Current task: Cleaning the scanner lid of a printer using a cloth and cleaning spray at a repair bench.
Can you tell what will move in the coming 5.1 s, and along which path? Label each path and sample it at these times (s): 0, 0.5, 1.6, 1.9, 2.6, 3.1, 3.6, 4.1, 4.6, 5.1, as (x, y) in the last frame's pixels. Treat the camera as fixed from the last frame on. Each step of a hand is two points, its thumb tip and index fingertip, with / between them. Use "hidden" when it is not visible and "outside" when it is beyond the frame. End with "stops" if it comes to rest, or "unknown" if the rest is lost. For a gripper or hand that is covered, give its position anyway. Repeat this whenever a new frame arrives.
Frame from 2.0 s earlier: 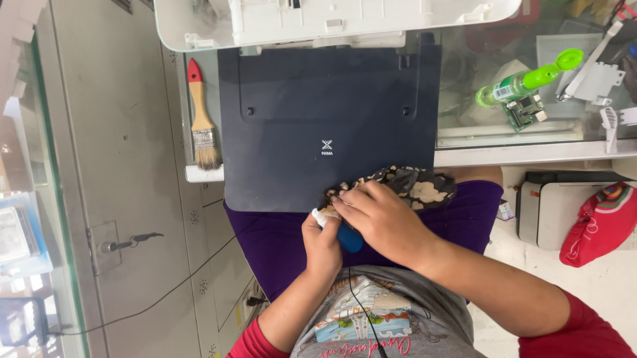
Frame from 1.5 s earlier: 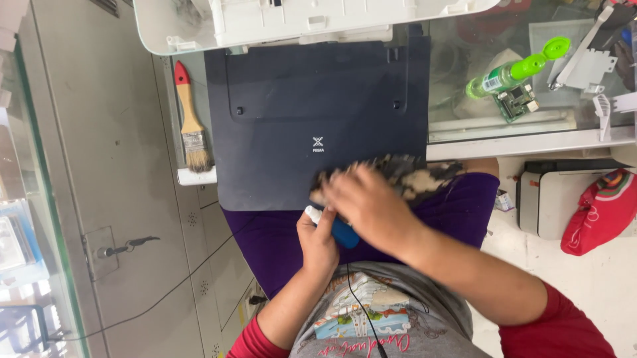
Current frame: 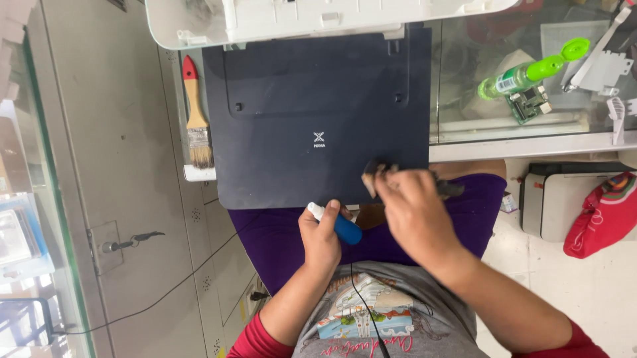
dark blue scanner lid: (318, 121) (321, 119) (321, 119) (321, 119) (321, 119) (321, 119) (333, 129) (325, 130) stops
black floral cloth: (403, 183) (385, 252) (441, 242) (465, 204) (466, 226) (473, 235) stops
blue spray bottle: (338, 225) (336, 237) (499, 119) (499, 119) (503, 127) (307, 254) (246, 257) (244, 226) (252, 193) (249, 204)
left hand: (337, 201)/(342, 210) (334, 213)/(336, 215) (472, 137)/(485, 71) (482, 250)/(467, 171) (509, 141)/(513, 92) (290, 239)/(301, 195) (235, 253)/(224, 204) (254, 224)/(237, 189) (259, 197)/(248, 155) (258, 206)/(242, 166)
right hand: (387, 195)/(374, 182) (384, 246)/(379, 227) (456, 253)/(448, 212) (439, 208)/(456, 200) (468, 243)/(459, 225) (438, 195)/(412, 186) (438, 187)/(425, 214) (377, 192)/(386, 214) (375, 195)/(364, 180) (376, 193)/(376, 213)

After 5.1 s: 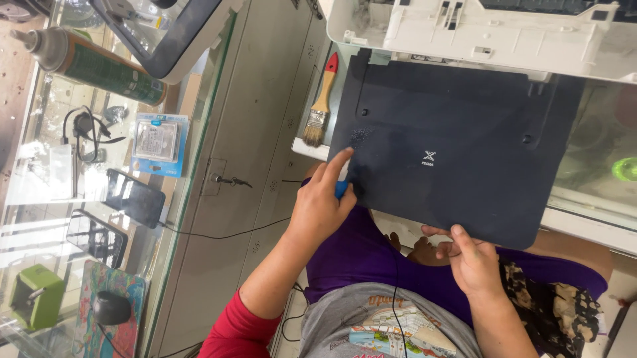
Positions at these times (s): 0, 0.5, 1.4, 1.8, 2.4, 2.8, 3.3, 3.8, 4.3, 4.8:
black floral cloth: (552, 311) (552, 311) (460, 296) (328, 161) (430, 188) (442, 215) (359, 197) (354, 177) (428, 156) (467, 197)
blue spray bottle: (341, 185) (604, 184) (622, 165) stops
left hand: (348, 190)/(350, 151) (612, 202)/outside (465, 307)/(476, 266) (331, 159)/(322, 140) (446, 224)/(470, 210) (485, 249)/(511, 229) (392, 224)/(403, 197) (357, 214)/(374, 187) (467, 168)/(479, 135) (523, 248)/(545, 228)
right hand: (453, 227)/(447, 246) (433, 257)/(421, 246) (462, 326)/(453, 279) (489, 240)/(452, 244) (521, 242)/(496, 234) (529, 245)/(505, 238) (536, 245)/(491, 242) (547, 250)/(492, 245) (543, 246)/(502, 270) (526, 239)/(487, 240)

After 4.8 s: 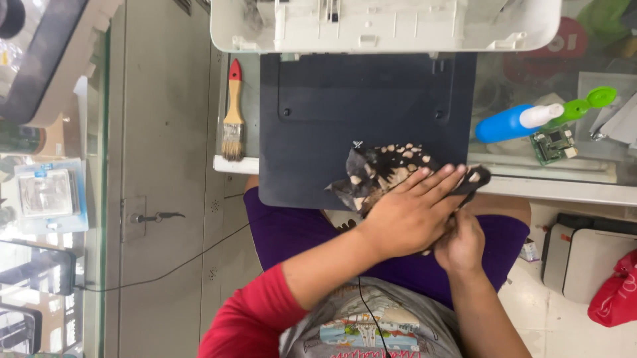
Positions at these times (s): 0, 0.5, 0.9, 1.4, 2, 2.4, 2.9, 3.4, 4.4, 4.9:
dark blue scanner lid: (361, 131) (365, 129) (368, 132) (367, 128) (364, 133) (358, 136) (371, 141) (366, 148) (374, 137) (374, 139)
black floral cloth: (398, 179) (388, 145) (397, 101) (343, 155) (346, 152) (290, 177) (271, 188) (292, 202) (311, 233) (297, 192)
left hand: (452, 217)/(466, 195) (432, 179)/(455, 162) (457, 110)/(473, 85) (396, 174)/(411, 143) (402, 167)/(413, 130) (319, 186)/(328, 157) (302, 203)/(309, 175) (305, 218)/(302, 190) (340, 239)/(350, 212) (305, 197)/(302, 161)
right hand: (459, 204)/(427, 212) (463, 206)/(424, 213) (469, 204)/(425, 211) (499, 222)/(423, 220) (462, 212)/(417, 216) (460, 212)/(424, 237) (475, 214)/(436, 225) (381, 216)/(358, 229) (377, 196)/(353, 201) (375, 196)/(343, 210)

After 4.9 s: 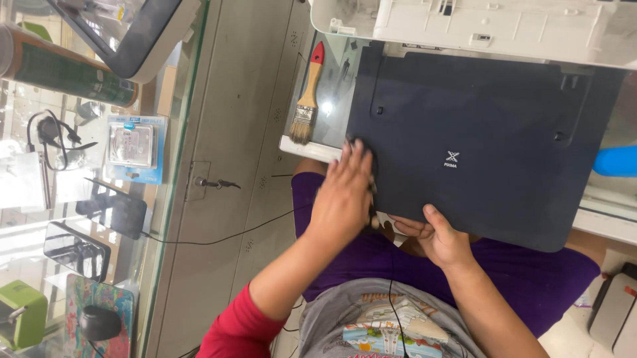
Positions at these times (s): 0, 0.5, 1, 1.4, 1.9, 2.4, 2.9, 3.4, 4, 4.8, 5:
black floral cloth: (356, 184) (347, 151) (357, 120) (365, 176) (365, 184) (385, 153) (438, 139) (381, 189) (517, 332) (505, 293) (505, 294)
blue spray bottle: (618, 162) (618, 162) (618, 162) (618, 162) (618, 162) (618, 162) (618, 162) (618, 162) (618, 162) (417, 126) (424, 121)
left hand: (364, 191)/(369, 154) (373, 120)/(376, 86) (385, 98)/(383, 58) (391, 197)/(407, 157) (418, 190)/(443, 151) (440, 96)/(448, 57) (519, 149)/(556, 112) (379, 202)/(402, 169) (597, 275)/(600, 249) (430, 142)/(455, 82) (425, 138)/(456, 86)
right hand: (436, 203)/(398, 211) (437, 200)/(398, 206) (438, 199)/(396, 205) (430, 200)/(406, 193) (422, 200)/(416, 225) (421, 202)/(402, 198) (416, 205)/(404, 214) (420, 203)/(401, 212) (520, 312)/(514, 292) (497, 301)/(508, 292) (499, 302)/(511, 293)

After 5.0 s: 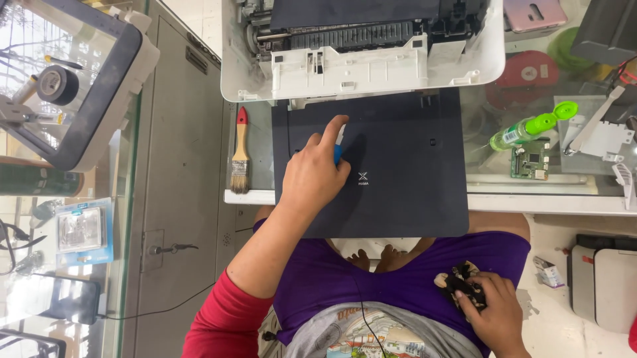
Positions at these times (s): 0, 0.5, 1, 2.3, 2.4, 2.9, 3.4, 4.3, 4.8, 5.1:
black floral cloth: (463, 285) (464, 283) (466, 284) (474, 272) (414, 236) (307, 128) (423, 114) (454, 143) (416, 207) (319, 137)
blue spray bottle: (337, 151) (366, 138) (393, 125) (513, 172) stops
left hand: (333, 164)/(344, 120) (295, 159)/(303, 120) (381, 146)/(407, 113) (452, 330)/(466, 269) (403, 266)/(404, 222) (323, 141)/(315, 129) (411, 120)/(419, 115) (456, 159)/(469, 151) (397, 212)/(422, 204) (324, 163)/(333, 146)
right hand: (459, 294)/(468, 283) (460, 291)/(469, 281) (463, 290)/(472, 281) (519, 269)/(489, 244) (471, 282)/(426, 241) (451, 228)/(483, 191) (457, 226)/(473, 196) stops

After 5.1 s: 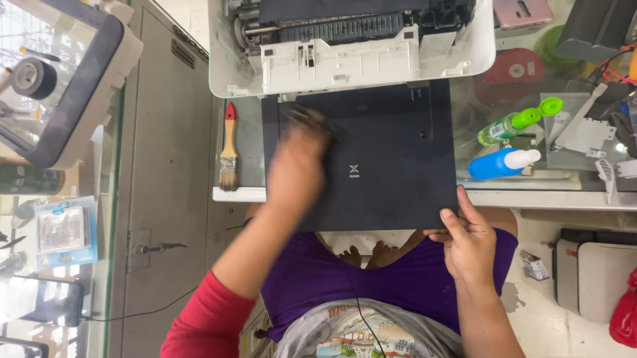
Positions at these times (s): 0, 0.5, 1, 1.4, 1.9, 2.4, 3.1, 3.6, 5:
black floral cloth: (311, 127) (361, 180) (446, 196) (449, 167) (444, 183) (347, 204) (299, 204) (295, 113) (406, 115)
left hand: (316, 154)/(325, 136) (339, 203)/(361, 187) (429, 207)/(454, 197) (443, 186)/(459, 182) (438, 209)/(452, 199) (332, 217)/(343, 206) (297, 222)/(294, 199) (283, 124)/(290, 104) (401, 130)/(414, 123)
right hand: (445, 212)/(461, 186) (445, 208)/(463, 184) (445, 215)/(463, 188) (440, 217)/(460, 188) (440, 219)/(460, 191) (441, 218)/(466, 189) (361, 224)/(340, 232) (339, 217)/(324, 216) (336, 220)/(325, 214)

